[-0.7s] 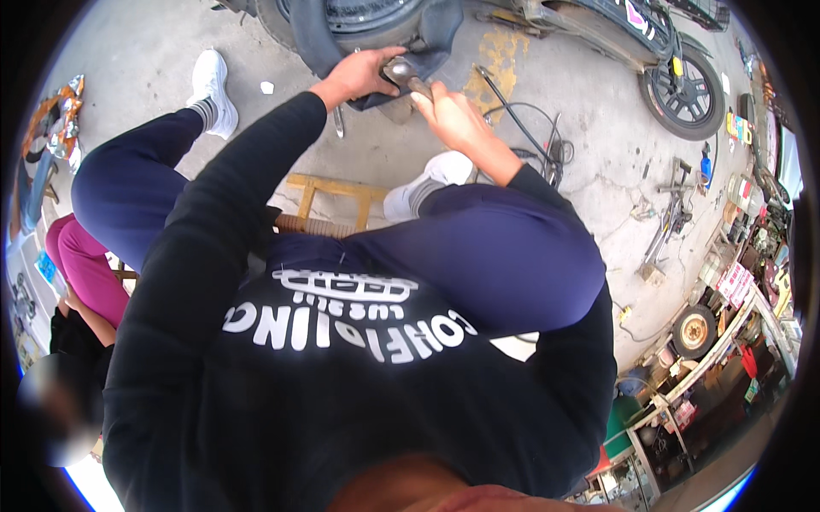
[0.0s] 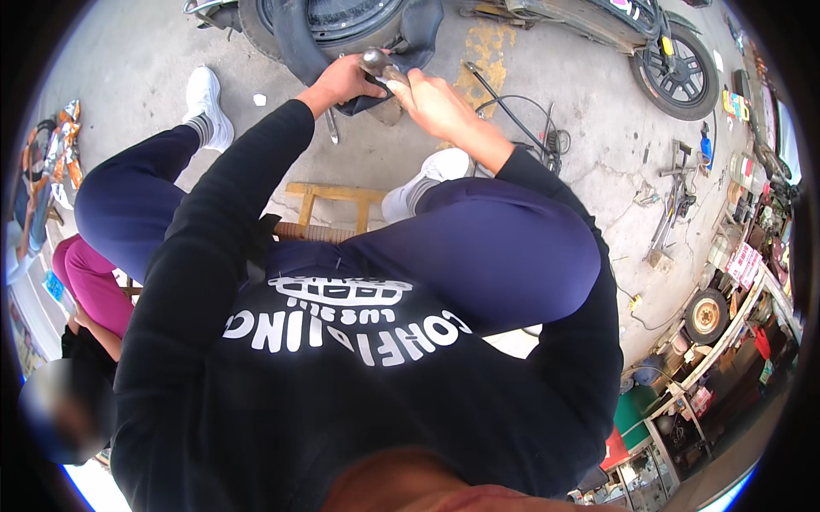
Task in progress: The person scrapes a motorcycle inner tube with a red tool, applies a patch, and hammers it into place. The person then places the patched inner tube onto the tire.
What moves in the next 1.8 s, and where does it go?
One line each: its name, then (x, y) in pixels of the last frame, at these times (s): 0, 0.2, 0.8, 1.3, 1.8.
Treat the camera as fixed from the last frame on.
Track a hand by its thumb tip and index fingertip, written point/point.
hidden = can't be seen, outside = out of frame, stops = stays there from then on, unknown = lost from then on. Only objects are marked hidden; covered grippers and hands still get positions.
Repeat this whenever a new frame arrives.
hammer with wooden handle: (389, 73) (394, 58) (406, 79) (387, 71) (549, 121)
black rubber inner tube: (368, 99) (369, 93) (371, 96) (354, 93) (359, 71)
left hand: (382, 89)/(391, 48) (381, 90)/(381, 58) (382, 93)/(385, 53) (372, 89)/(384, 54) (347, 81)/(343, 62)
right hand: (392, 81)/(415, 85) (397, 74)/(419, 84) (403, 88)/(424, 92) (392, 88)/(405, 88) (536, 124)/(533, 128)

